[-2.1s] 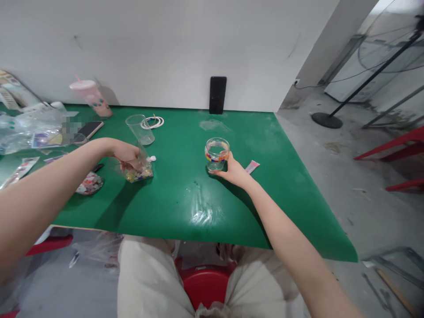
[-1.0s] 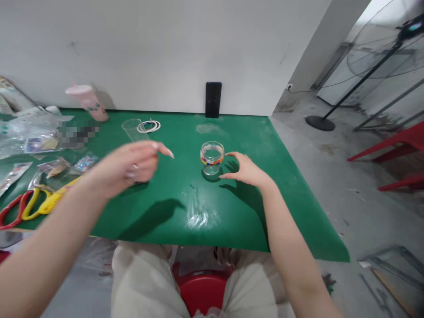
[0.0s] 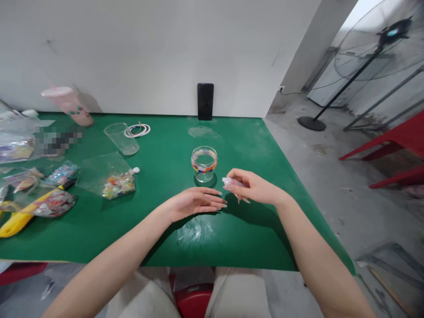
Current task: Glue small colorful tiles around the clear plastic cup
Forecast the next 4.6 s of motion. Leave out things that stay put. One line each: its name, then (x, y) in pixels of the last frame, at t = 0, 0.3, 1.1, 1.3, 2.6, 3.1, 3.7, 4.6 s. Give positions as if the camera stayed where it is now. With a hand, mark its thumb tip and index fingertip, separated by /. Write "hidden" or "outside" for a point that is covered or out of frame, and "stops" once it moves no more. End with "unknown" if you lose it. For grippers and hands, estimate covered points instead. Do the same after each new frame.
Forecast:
pink glue tube: (232, 183) (228, 185) (230, 179) (233, 176) (228, 175) (229, 174) stops
small white tile: hidden hidden (212, 198) (212, 196) (211, 187) stops
left hand: (214, 199)/(220, 195) (215, 190)/(220, 194) (221, 197)/(224, 203) (220, 193)/(217, 202) (206, 184)/(217, 189) (205, 182)/(218, 188) (205, 179)/(218, 186) (203, 176)/(219, 186)
right hand: (226, 189)/(229, 187) (221, 189)/(224, 189) (224, 186)/(222, 177) (226, 181)/(224, 177) (220, 172)/(221, 180) (224, 172)/(219, 174) (220, 175)/(217, 179) (220, 174)/(221, 178)

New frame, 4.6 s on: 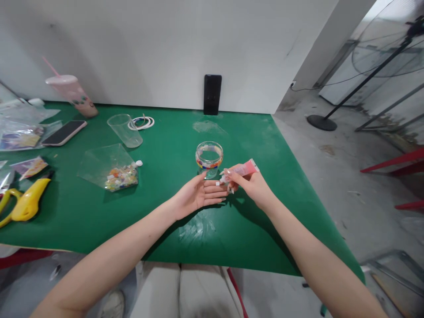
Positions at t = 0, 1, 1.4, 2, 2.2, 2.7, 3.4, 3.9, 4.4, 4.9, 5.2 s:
pink glue tube: (239, 171) (240, 171) (241, 171) (239, 172) (237, 173) (236, 173) (236, 173) (236, 174) (233, 175) stops
left hand: (207, 173)/(223, 184) (209, 177)/(223, 183) (208, 175)/(224, 183) (209, 175)/(226, 183) (208, 175)/(227, 183) (209, 175)/(227, 183) (208, 175)/(227, 183) (213, 181)/(226, 184) (217, 184)/(226, 187) stops
right hand: (226, 171)/(226, 175) (226, 172)/(227, 177) (227, 171)/(228, 175) (224, 173)/(226, 178) (223, 173)/(225, 179) (223, 174)/(225, 180) (223, 173)/(225, 179) (223, 175)/(225, 180) (222, 177)/(223, 182) stops

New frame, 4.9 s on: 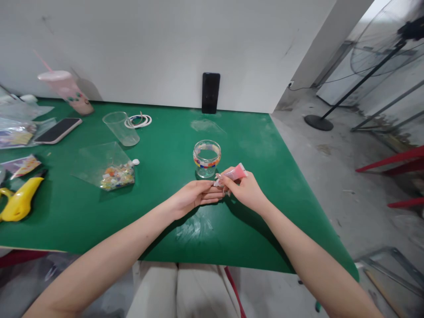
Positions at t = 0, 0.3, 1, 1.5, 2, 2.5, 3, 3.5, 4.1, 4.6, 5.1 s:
pink glue tube: (231, 175) (230, 176) (251, 164) (244, 168) (239, 174) (239, 175) (238, 175) (238, 175) (237, 175) (239, 169) (239, 169)
small white tile: (215, 184) (215, 185) (214, 184) (213, 185) (213, 186) (213, 186) (213, 185) (213, 185) (212, 185) (195, 177) hidden
left hand: (215, 183)/(224, 186) (216, 183)/(224, 187) (215, 182)/(223, 186) (213, 182)/(222, 186) (211, 196)/(221, 189) (210, 196)/(221, 188) (209, 197)/(221, 188) (208, 198)/(220, 188) (210, 196)/(219, 188) (191, 180)/(199, 179) (190, 171)/(194, 165)
right hand: (219, 177)/(220, 182) (220, 179)/(219, 182) (234, 164)/(235, 169) (232, 168)/(236, 175) (230, 176)/(239, 158) (232, 172)/(236, 158) (233, 172)/(237, 156) (234, 172)/(238, 157) (236, 167)/(241, 154) (200, 176)/(208, 152) (206, 170)/(210, 148)

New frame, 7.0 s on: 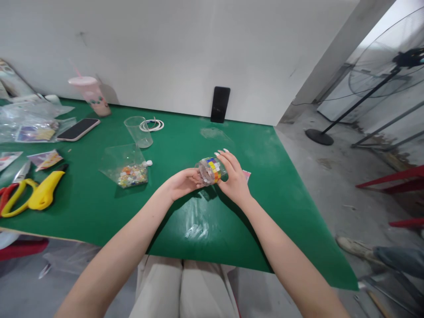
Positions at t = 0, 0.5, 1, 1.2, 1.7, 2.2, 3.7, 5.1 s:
left hand: (201, 180)/(207, 175) (200, 180)/(208, 174) (200, 179)/(208, 173) (199, 179)/(208, 173) (200, 178)/(207, 173) (198, 176)/(208, 170) (177, 177)/(179, 171) (161, 132)/(158, 126)
right hand: (221, 176)/(215, 155) (221, 176)/(216, 155) (221, 175)/(216, 155) (221, 176)/(216, 155) (222, 175)/(217, 155) (220, 175)/(218, 155) (199, 185)/(210, 169) (199, 181)/(211, 166)

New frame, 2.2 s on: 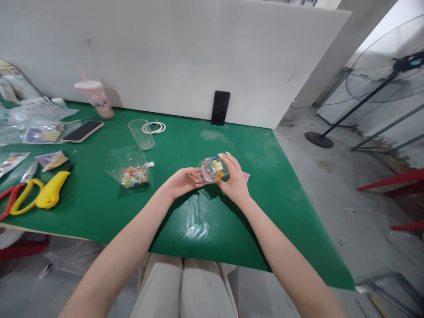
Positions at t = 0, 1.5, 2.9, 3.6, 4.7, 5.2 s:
white tape roll: (156, 127) (156, 127) (159, 130) (188, 127) (247, 292) hidden
left hand: (199, 177)/(208, 172) (179, 178)/(180, 172) (163, 135)/(160, 129) (177, 130)/(180, 125) (222, 273)/(229, 237) (197, 224)/(199, 220)
right hand: (220, 176)/(219, 157) (200, 186)/(210, 171) (200, 182)/(211, 167) (202, 182)/(214, 166) (253, 282)/(242, 285) unknown

